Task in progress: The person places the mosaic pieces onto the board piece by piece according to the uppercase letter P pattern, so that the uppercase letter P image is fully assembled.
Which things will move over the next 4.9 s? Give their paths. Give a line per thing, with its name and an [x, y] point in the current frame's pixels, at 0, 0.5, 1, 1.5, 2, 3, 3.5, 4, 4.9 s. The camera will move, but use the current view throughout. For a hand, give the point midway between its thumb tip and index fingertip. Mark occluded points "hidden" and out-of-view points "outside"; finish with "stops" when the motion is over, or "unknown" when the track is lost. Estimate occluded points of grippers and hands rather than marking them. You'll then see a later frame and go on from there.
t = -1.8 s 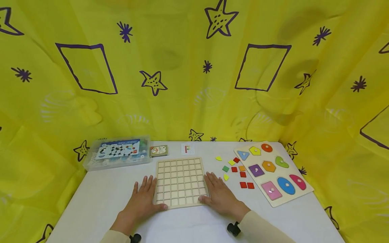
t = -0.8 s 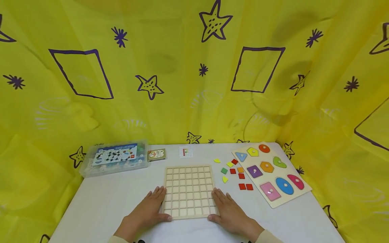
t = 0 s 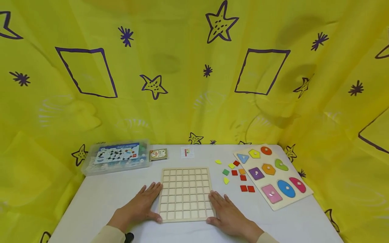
yellow mosaic tile: [226, 181] [226, 181] [226, 181] [224, 183] [222, 183] [221, 181] [216, 175] [200, 172] [192, 176]
right hand: [211, 209] [226, 183] [227, 182] [227, 184] [225, 183] [225, 182] [219, 176] [203, 173] [194, 177]

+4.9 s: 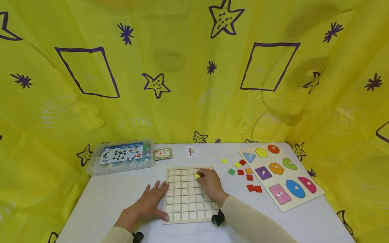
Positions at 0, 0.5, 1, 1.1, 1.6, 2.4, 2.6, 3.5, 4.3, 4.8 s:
right hand: [199, 177] [200, 178] [199, 177] [199, 177] [207, 171] [250, 174] stops

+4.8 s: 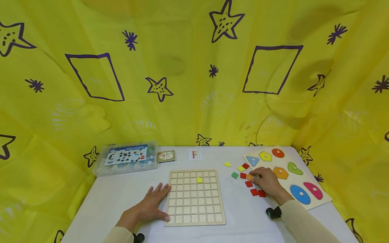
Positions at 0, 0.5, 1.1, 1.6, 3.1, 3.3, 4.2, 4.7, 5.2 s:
orange square tile: [249, 177] [250, 172] [240, 168] [226, 169] [194, 178] [194, 179] stops
right hand: [254, 178] [254, 174] [244, 168] [231, 170] [197, 178] [197, 179] stops

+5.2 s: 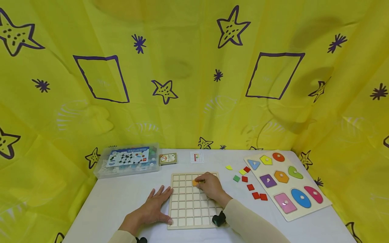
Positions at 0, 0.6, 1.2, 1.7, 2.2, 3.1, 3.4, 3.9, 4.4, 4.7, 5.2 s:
right hand: [199, 184] [200, 179] [226, 176] [264, 184] [266, 195] [266, 193] [266, 193] [264, 198] [263, 199] [264, 198] [263, 191]

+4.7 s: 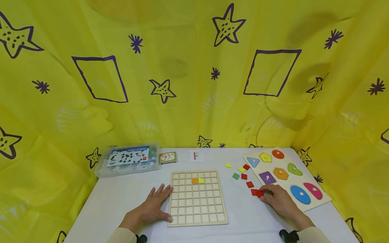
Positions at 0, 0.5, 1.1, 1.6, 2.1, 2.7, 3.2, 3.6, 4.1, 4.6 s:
red square tile: [260, 193] [259, 188] [246, 180] [228, 173] [211, 171] [196, 175] [192, 176] [190, 176] [189, 178] [188, 181]
right hand: [263, 195] [262, 188] [250, 180] [231, 174] [214, 172] [199, 176] [195, 176] [194, 178] [192, 179] [191, 182]

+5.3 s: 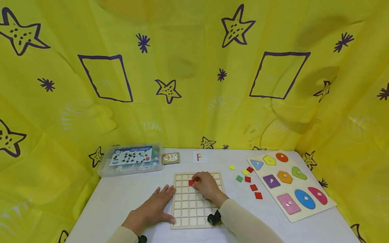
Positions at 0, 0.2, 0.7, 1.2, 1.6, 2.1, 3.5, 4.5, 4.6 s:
red square tile: [258, 196] [258, 196] [258, 196] [258, 196] [258, 196] [258, 195] [250, 198] [230, 182] [228, 181]
right hand: [195, 183] [195, 183] [197, 180] [214, 179] [244, 184] [261, 194] [254, 199] [234, 183] [232, 182]

